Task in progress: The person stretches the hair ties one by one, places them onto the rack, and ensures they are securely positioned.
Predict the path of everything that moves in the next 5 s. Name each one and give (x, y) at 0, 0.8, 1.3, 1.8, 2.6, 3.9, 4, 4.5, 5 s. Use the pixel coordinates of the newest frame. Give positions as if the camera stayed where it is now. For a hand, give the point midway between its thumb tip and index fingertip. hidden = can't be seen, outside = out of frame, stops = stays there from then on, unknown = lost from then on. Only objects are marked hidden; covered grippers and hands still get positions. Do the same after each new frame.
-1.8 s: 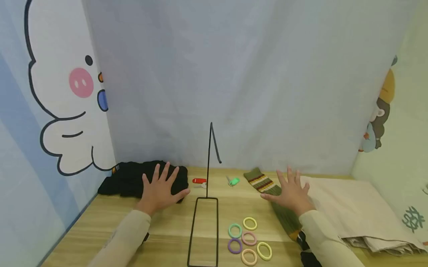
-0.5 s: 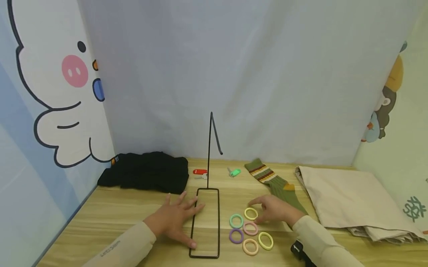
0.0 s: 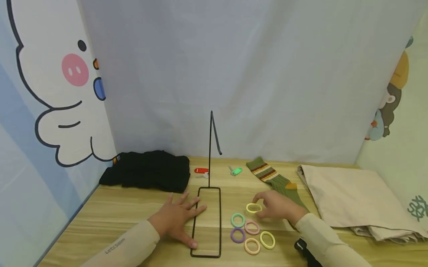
yellow hair tie: (254, 208) (236, 181) (215, 135) stops
mint green hair tie: (238, 220) (238, 220) (238, 220) (238, 220) (237, 221) (227, 153) (224, 150) (217, 142) (217, 142)
right hand: (249, 205) (235, 178) (224, 160) (233, 196) (234, 216) (225, 156) (224, 153) (229, 165) (241, 198)

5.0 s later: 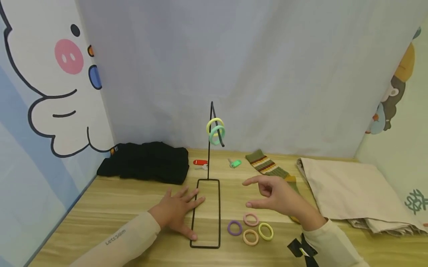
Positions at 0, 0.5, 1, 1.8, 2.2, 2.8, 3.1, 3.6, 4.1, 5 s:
peach hair tie: (251, 237) (251, 237) (249, 236) (237, 215) (231, 189) (217, 138) stops
purple hair tie: (235, 228) (235, 228) (235, 228) (235, 228) (235, 228) (235, 228) (235, 228) (235, 228) (234, 228) (231, 214)
right hand: (240, 191) (247, 225) (245, 233) (234, 212) (229, 184) (226, 146) (226, 165) (229, 199) (231, 223) (228, 212)

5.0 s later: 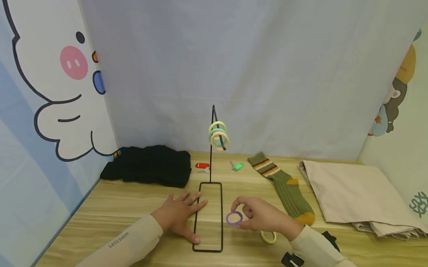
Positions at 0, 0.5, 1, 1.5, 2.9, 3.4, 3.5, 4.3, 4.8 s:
purple hair tie: (234, 217) (231, 202) (228, 157) (220, 142) stops
pink hair tie: (254, 223) (254, 223) (254, 223) (254, 223) (254, 223) (253, 221) (253, 221) (239, 200) (232, 180)
right hand: (230, 215) (228, 199) (227, 157) (226, 150) (247, 214) (249, 219) (249, 218) (235, 198) (230, 177)

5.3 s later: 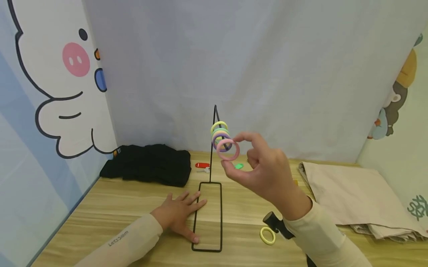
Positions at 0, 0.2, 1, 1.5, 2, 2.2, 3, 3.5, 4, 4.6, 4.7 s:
yellow hair tie: (267, 235) (267, 235) (267, 235) (267, 235) (267, 235) (267, 235) (264, 234) (262, 234) (255, 212) (239, 176) (237, 166)
right hand: (228, 152) (227, 153) (239, 179) (245, 200) (260, 225) (261, 228) (259, 229) (258, 229) (248, 209) (236, 173) (235, 164)

